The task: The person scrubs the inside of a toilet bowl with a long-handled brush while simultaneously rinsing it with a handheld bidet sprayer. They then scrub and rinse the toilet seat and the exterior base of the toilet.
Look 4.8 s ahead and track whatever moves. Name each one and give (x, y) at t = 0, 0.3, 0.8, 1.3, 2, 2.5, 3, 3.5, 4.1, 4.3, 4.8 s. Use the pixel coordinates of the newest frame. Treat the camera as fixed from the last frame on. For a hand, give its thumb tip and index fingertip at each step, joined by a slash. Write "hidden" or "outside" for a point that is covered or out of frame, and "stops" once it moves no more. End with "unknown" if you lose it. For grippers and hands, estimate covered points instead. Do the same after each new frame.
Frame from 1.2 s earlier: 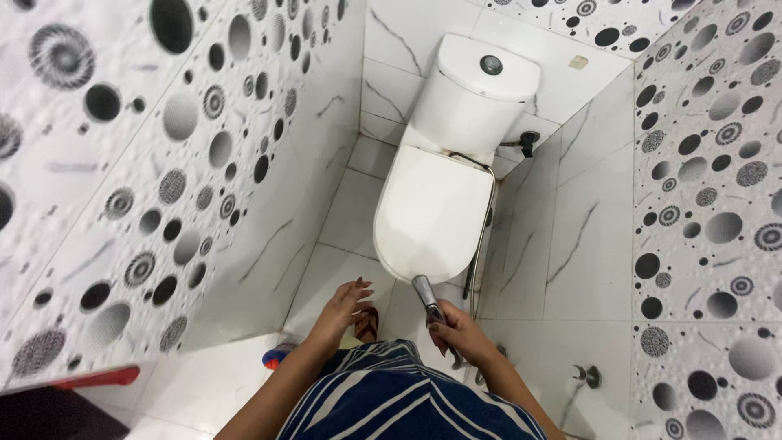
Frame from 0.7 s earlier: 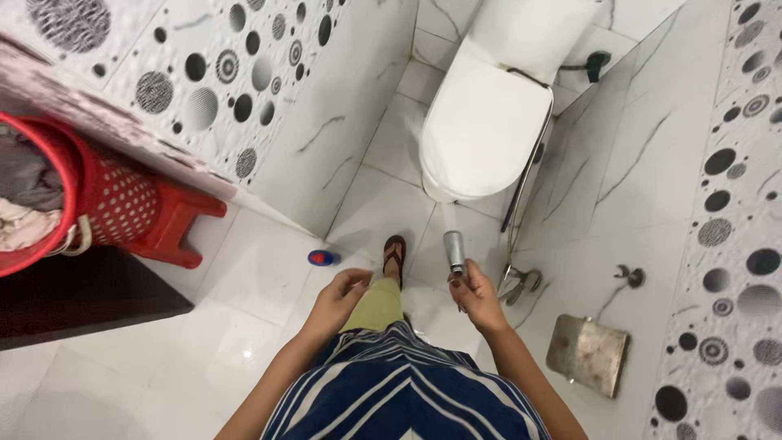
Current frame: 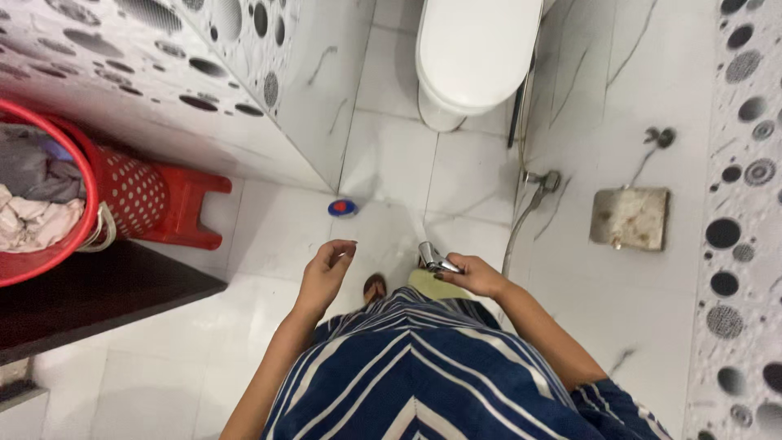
chrome handheld bidet sprayer: (437, 260) (420, 277) (471, 259) (498, 235) (551, 222) (565, 222) (484, 306) (423, 302) (462, 259) (466, 258) (543, 213)
left hand: (351, 256)/(354, 247) (349, 271)/(351, 262) (355, 273)/(357, 264) (416, 227)/(419, 219) (527, 163)/(526, 161) (556, 178)/(562, 181) (523, 214)/(533, 225) (498, 219)/(501, 234) (538, 198)/(539, 213) (552, 187)/(555, 203) (539, 146)/(548, 152)
right hand: (441, 277)/(446, 276) (425, 292)/(426, 291) (464, 273)/(476, 276) (495, 249)/(501, 251) (540, 232)/(544, 234) (548, 208)/(549, 221) (496, 301)/(483, 287) (424, 300)/(417, 283) (468, 245)/(453, 240) (471, 255)/(460, 242) (541, 191)/(534, 203)

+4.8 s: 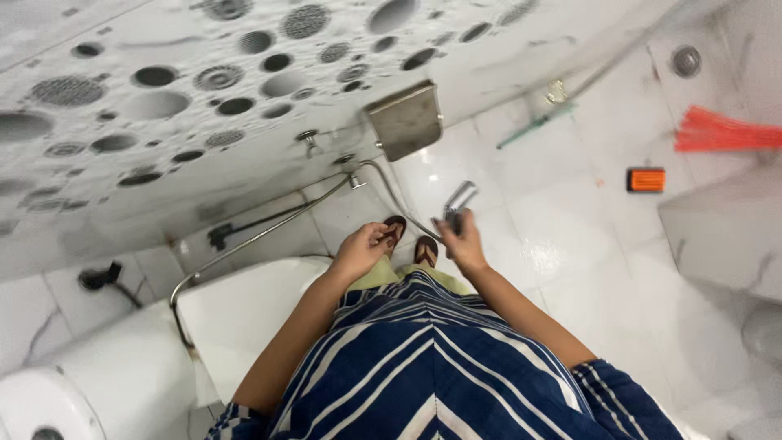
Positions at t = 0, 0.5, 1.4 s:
chrome handheld bidet sprayer: (457, 207) (316, 197) (315, 137)
left hand: (387, 242)/(381, 225) (319, 214)/(306, 203) (333, 191)/(319, 177)
right hand: (438, 222)/(449, 218) (319, 189)/(304, 184) (308, 155)/(310, 130)

